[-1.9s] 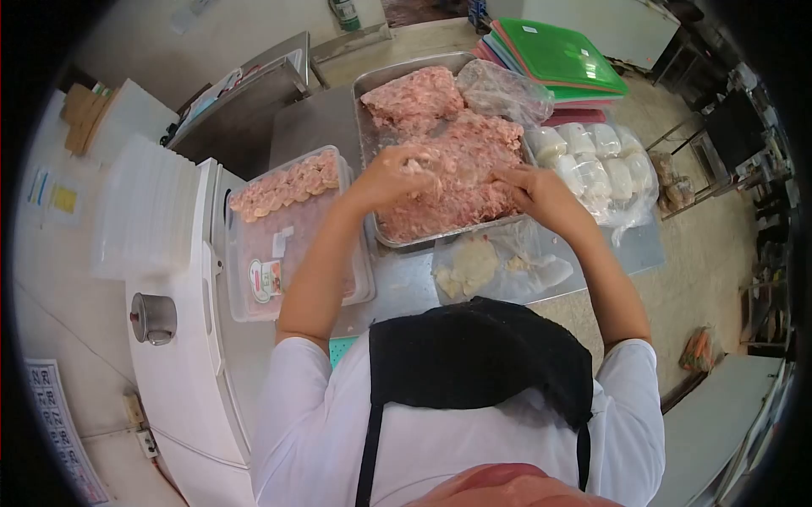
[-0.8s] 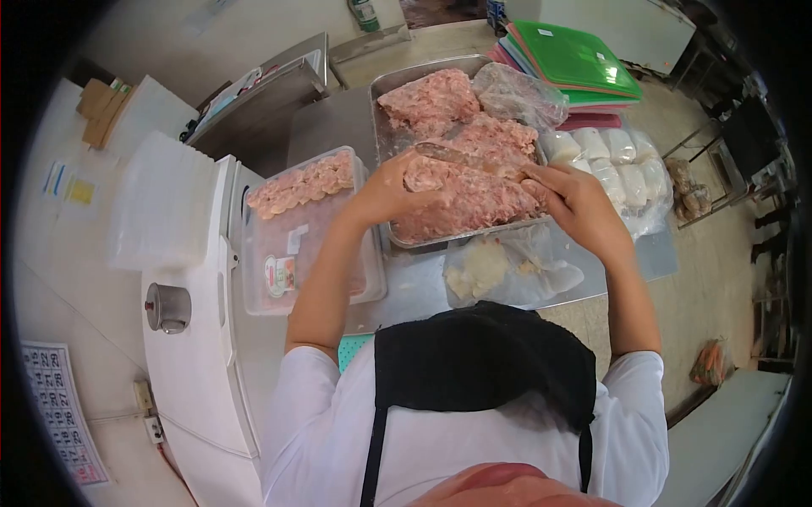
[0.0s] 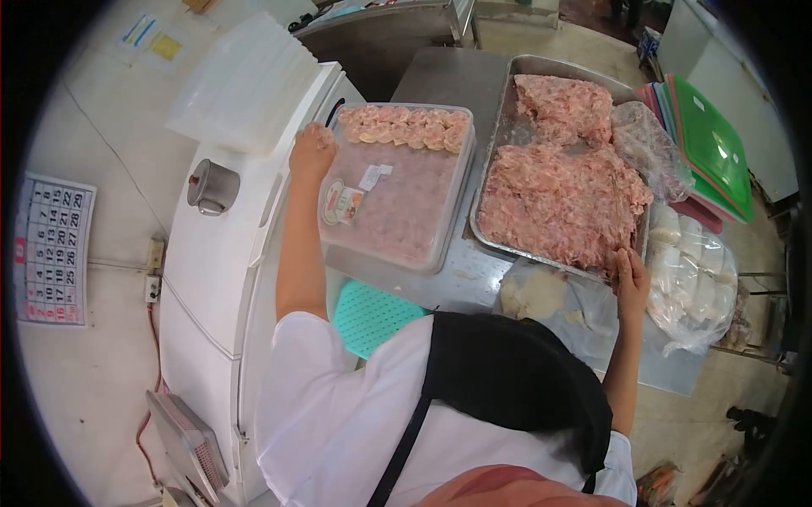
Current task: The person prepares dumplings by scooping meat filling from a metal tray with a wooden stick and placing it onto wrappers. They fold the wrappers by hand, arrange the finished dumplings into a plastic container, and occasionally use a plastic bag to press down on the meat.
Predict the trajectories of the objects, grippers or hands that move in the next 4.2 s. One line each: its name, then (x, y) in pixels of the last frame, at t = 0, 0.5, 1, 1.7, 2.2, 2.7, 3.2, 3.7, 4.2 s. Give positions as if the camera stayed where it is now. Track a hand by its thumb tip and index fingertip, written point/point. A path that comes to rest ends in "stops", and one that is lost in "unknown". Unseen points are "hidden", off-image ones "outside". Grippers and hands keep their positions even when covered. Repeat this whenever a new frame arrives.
flat wooden stick: (628, 231) (618, 224) (613, 223) (612, 213) (566, 201) (594, 261) (615, 243) (629, 214) (642, 175)
meat dumpling in pale wrapper: (322, 137) (335, 130) (330, 134) (353, 134) (339, 132) stops
left hand: (331, 146)/(316, 119) (344, 141)/(338, 119) (342, 138)/(333, 126) (370, 148)/(366, 124) (530, 319)/(542, 307) (521, 291)/(522, 284) (536, 300)/(542, 289) (544, 307)/(562, 304) (551, 309)/(565, 304)
right hand: (623, 250)/(613, 249) (621, 255)/(615, 250) (621, 253)/(617, 245) (610, 249)/(611, 239) (570, 205)/(581, 207) (613, 272)/(622, 274) (636, 259)/(640, 263) (638, 236)/(641, 238) (654, 193)/(656, 196)

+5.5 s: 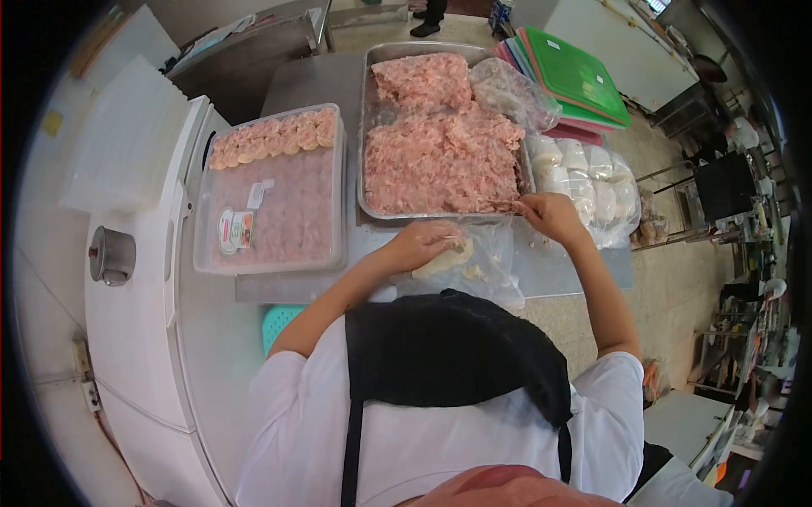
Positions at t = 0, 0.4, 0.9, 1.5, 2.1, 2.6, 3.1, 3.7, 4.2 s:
flat wooden stick: (500, 204) (499, 193) (497, 168) (521, 161) (551, 165) (504, 158) (487, 179) (490, 191) (480, 176)
pale wrapper made into a dumpling: (444, 253) (444, 209) (449, 140) (474, 139) (511, 152) (447, 146) (436, 164) (448, 172) (432, 165)
left hand: (453, 246)/(460, 241) (433, 193)/(442, 191) (412, 118)/(442, 118) (430, 115)/(470, 109) (536, 167)/(512, 106) (477, 169)/(450, 128) (462, 192)/(468, 165) (466, 206)/(476, 170) (452, 190)/(449, 166)
right hand: (520, 206)/(528, 209) (507, 187)/(510, 197) (508, 186)/(507, 170) (554, 178)/(545, 162) (586, 177)/(571, 167) (542, 179)/(535, 164) (526, 202)/(516, 187) (528, 213)/(521, 200) (527, 195)/(521, 176)

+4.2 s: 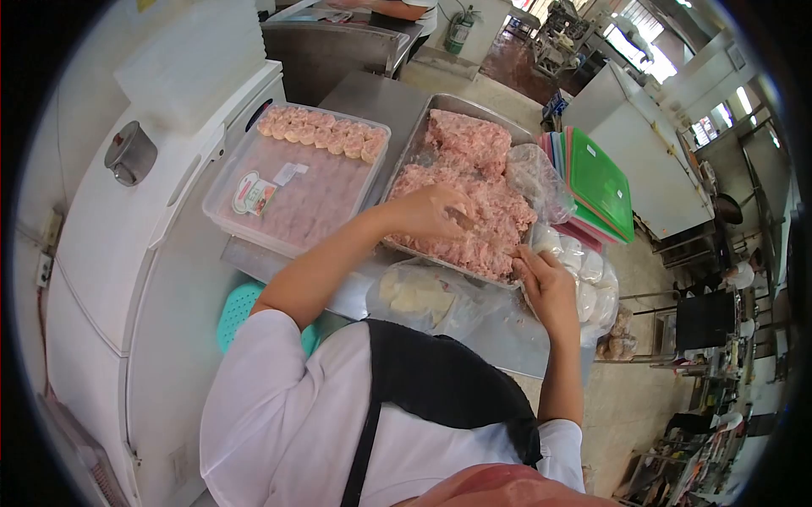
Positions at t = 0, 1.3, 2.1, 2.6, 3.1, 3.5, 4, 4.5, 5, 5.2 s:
flat wooden stick: (490, 238) (486, 225) (504, 236) (497, 225) (487, 224) stops
pale wrapper made into a dumpling: (454, 214) (444, 203) (377, 184) (275, 176) (251, 132) (346, 153) (364, 161) stops
left hand: (462, 241)/(467, 220) (452, 225)/(449, 202) (388, 211)/(385, 183) (279, 190)/(272, 166) (258, 139)/(243, 114) (350, 164)/(342, 127) (368, 173)/(367, 133) (346, 159)/(351, 127) (430, 281)/(441, 267) (433, 309)/(446, 289)
right hand: (523, 267)/(524, 250) (526, 257)/(527, 236) (515, 251)/(510, 245) (508, 243)/(508, 236) (501, 245)/(504, 238) (501, 245)/(504, 240) stops

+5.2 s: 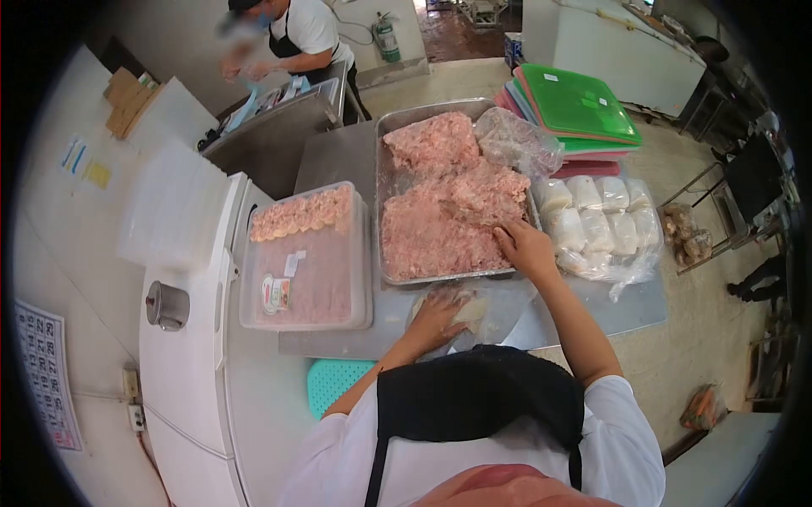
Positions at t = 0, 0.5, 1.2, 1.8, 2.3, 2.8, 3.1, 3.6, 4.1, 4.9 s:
flat wooden stick: (475, 217) (476, 216) (544, 167) (619, 84) (507, 205) (458, 264) (451, 277) (451, 268) (448, 276) (435, 271)
pale dumpling wrapper: hidden hidden hidden (432, 317) (428, 296) (451, 295) (452, 301) (447, 300) stops
left hand: (466, 321)/(469, 298) (453, 316)/(459, 298) (426, 325)/(429, 312) (427, 321)/(427, 314) (428, 295)/(430, 284) (447, 306)/(449, 294) (452, 314)/(441, 301) (446, 311)/(442, 298) (440, 305)/(440, 295) (436, 305)/(438, 294)
right hand: (500, 232)/(505, 227) (501, 234)/(507, 231) (561, 166)/(551, 170) (620, 104)/(612, 97) (525, 223)/(515, 214) (469, 287)/(470, 278) (459, 303)/(462, 287) (468, 299)/(469, 288) (460, 299)/(456, 287) (463, 302)/(457, 288)

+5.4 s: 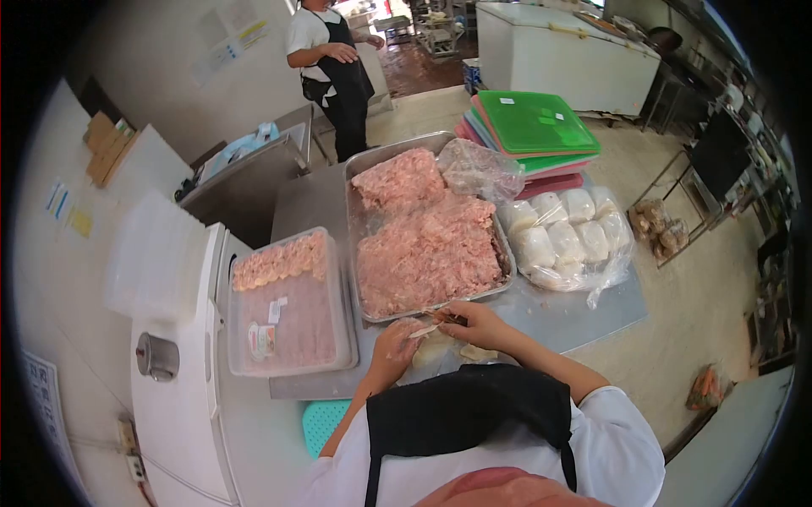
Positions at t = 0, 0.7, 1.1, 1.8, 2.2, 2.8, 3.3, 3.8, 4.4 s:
flat wooden stick: (416, 312) (422, 307) (420, 309) (420, 311) (414, 311) (412, 307) (416, 312) (416, 313) (451, 260)
pale dumpling wrapper: (422, 331) (429, 330) (425, 330) (427, 331) (422, 332) (423, 326) (421, 327) (420, 327) (369, 316)
left hand: (419, 337)/(424, 323) (411, 341)/(412, 329) (414, 341)/(419, 325) (425, 339)/(427, 333) (424, 337)/(425, 327) (424, 336)/(423, 326) (424, 336)/(422, 327) (422, 335)/(420, 326) (371, 325)/(376, 306)
right hand: (442, 331)/(437, 318) (449, 330)/(445, 318) (445, 331)/(438, 315) (443, 332)/(436, 321) (439, 333)/(434, 325) (441, 334)/(436, 324) (441, 337)/(436, 328) (441, 338)/(437, 329) (469, 271)/(464, 263)

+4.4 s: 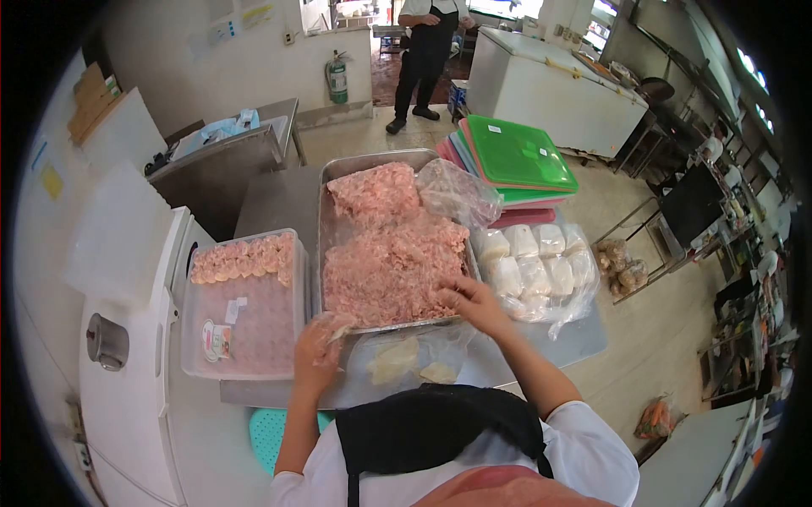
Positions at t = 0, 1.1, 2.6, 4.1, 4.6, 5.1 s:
flat wooden stick: (425, 281) (497, 100) (414, 261) (405, 267) stops
pale dumpling wrapper: (336, 330) (309, 329) (321, 333) (320, 326) stops
left hand: (337, 339)/(345, 321) (322, 329)/(319, 319) (315, 326)/(317, 317) stops
right hand: (442, 295)/(437, 286) (496, 104)/(487, 104) (428, 291)/(426, 297) (419, 302)/(421, 304) stops

